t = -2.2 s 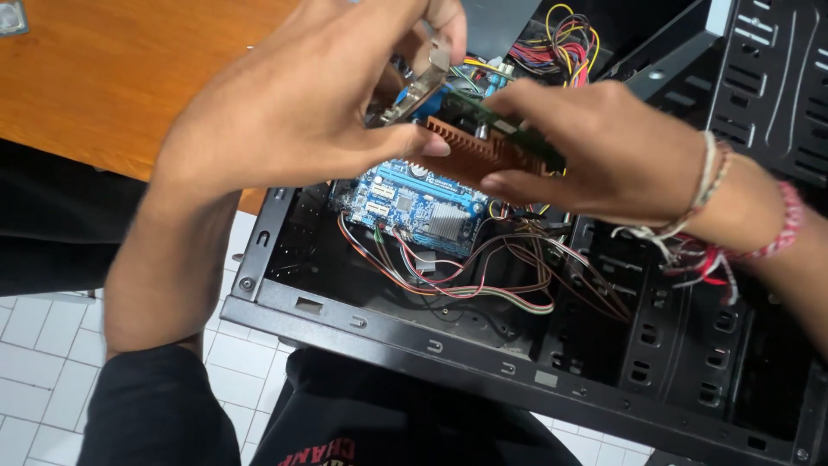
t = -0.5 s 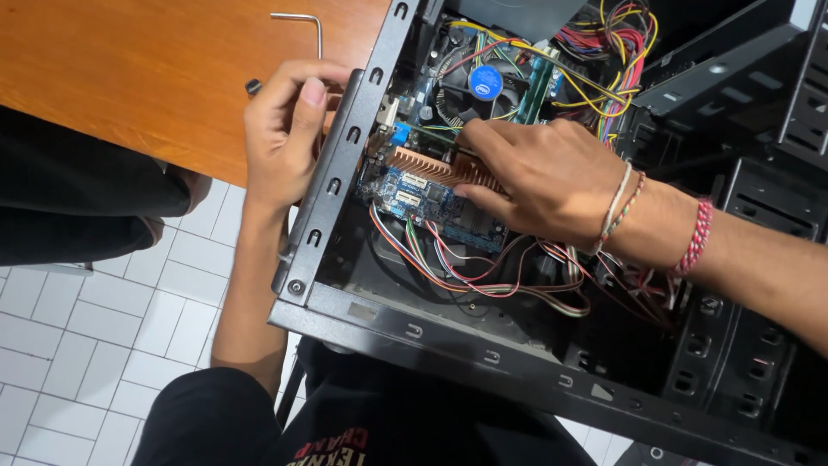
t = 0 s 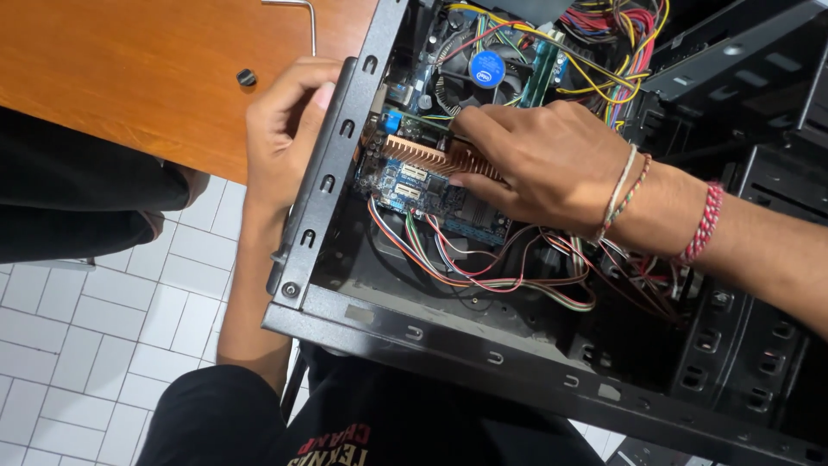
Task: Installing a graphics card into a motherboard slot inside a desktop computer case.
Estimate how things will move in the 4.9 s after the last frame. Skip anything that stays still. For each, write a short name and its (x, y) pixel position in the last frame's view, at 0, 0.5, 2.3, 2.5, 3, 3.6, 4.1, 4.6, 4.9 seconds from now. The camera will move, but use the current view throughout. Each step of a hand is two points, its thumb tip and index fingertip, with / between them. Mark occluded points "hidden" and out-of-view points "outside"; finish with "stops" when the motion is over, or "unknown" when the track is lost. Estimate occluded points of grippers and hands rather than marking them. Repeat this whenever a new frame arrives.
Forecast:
graphics card with copper heatsink: (446, 148) (442, 147) (444, 152) (467, 156) (486, 167) (504, 175) (495, 183) (501, 180) (503, 178)
left hand: (331, 87)/(356, 80) (365, 124)/(369, 80) (220, 116)/(235, 114) (430, 169)/(447, 105) (467, 167)/(463, 130) (451, 169)/(442, 149) (449, 171)/(441, 158) (436, 157)/(450, 158) (417, 152)/(441, 161)
right hand: (460, 182)/(484, 146) (455, 183)/(458, 131) (514, 195)/(525, 166) (519, 186)/(539, 170) (496, 198)/(536, 164) (586, 122)/(557, 117) (568, 186)/(531, 182) (577, 157)/(553, 169) (592, 156)/(568, 170)

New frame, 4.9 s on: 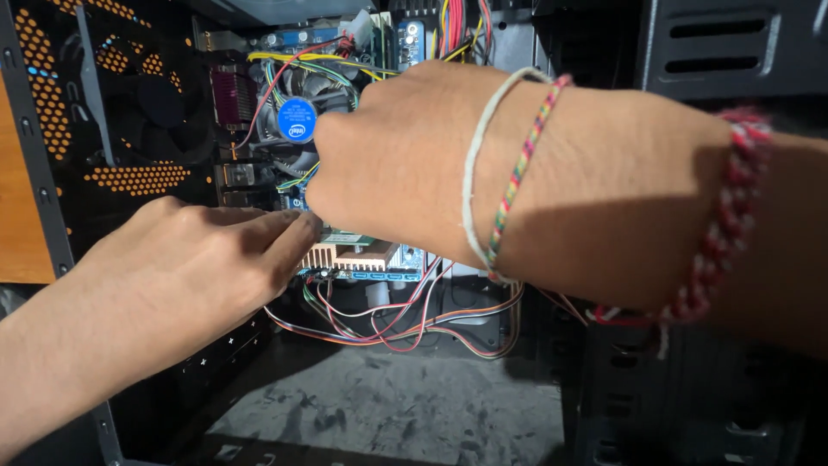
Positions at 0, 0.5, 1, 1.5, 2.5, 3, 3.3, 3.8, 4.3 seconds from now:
graphics card with copper heatsink: (334, 249) (334, 252) (337, 253) (313, 257) (324, 247) (283, 268) (234, 271) (237, 256) (254, 245)
left hand: (249, 247)/(275, 248) (245, 260)/(271, 262) (242, 254)/(271, 250) (244, 250)/(256, 257) (244, 259)/(259, 267) (227, 246)/(234, 250) unknown
right hand: (421, 190)/(405, 213) (433, 165)/(436, 164) (441, 154)/(442, 170) (401, 232)/(399, 235) (397, 247)/(352, 234) (330, 296)/(341, 262) (306, 305)/(225, 268) (290, 260)/(195, 251) (294, 253)/(213, 226)

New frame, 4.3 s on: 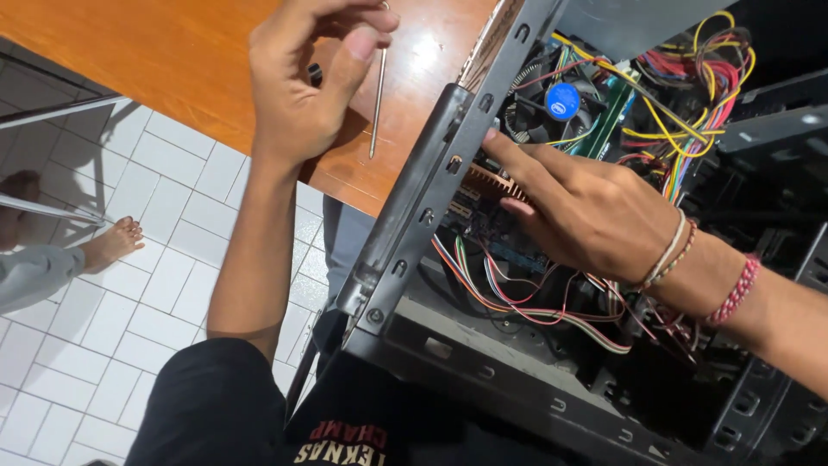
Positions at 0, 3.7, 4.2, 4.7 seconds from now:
graphics card with copper heatsink: (494, 179) (547, 200) (551, 204) (547, 197)
left hand: (366, 32)/(379, 9) (468, 162)/(483, 147) (471, 192)/(497, 179) (496, 179)/(499, 163)
right hand: (508, 203)/(493, 144) (574, 242)/(599, 210) (585, 254)/(592, 204) (694, 195)/(666, 155)

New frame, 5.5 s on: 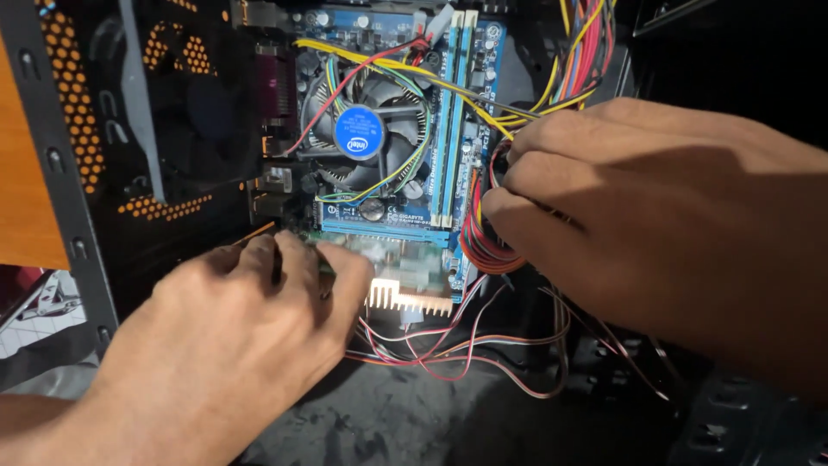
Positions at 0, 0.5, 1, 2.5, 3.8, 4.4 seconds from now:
graphics card with copper heatsink: (382, 272) (384, 267) (389, 268) (308, 253) (316, 259) (321, 269)
left hand: (283, 272)/(302, 267) (280, 264)/(303, 274) (287, 265)/(309, 266) (88, 297)/(87, 270) outside outside
right hand: (523, 214)/(528, 213) (509, 210)/(540, 228) (475, 253)/(503, 237) (408, 271)/(315, 247) (353, 279)/(348, 261) (307, 307)/(330, 237)

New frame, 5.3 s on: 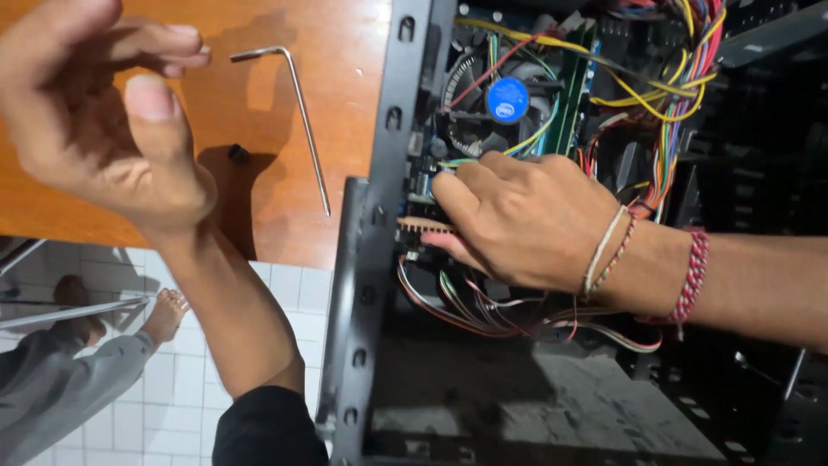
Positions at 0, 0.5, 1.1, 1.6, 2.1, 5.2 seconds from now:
graphics card with copper heatsink: (437, 220) (426, 222) (410, 223) hidden hidden (507, 238)
left hand: (146, 75)/(101, 14) (328, 219)/(340, 188) (376, 224)/(381, 206) (361, 264)/(387, 228) (345, 268)/(374, 259) (336, 295)/(353, 292)
right hand: (425, 236)/(471, 205) (423, 248)/(433, 187) (420, 236)/(407, 193) (465, 242)/(456, 216) (496, 251)/(488, 219) unknown

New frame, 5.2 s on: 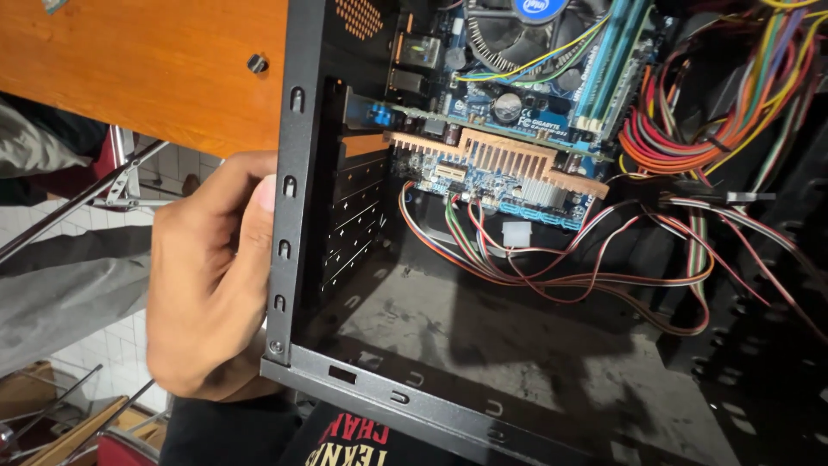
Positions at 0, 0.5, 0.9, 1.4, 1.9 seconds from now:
graphics card with copper heatsink: (485, 146) (485, 146) (485, 146) (429, 143) (430, 150)
left hand: (270, 180)/(308, 189) (268, 178)/(292, 139) (270, 160)/(288, 65) (250, 156)/(337, 136) (310, 152)/(340, 115)

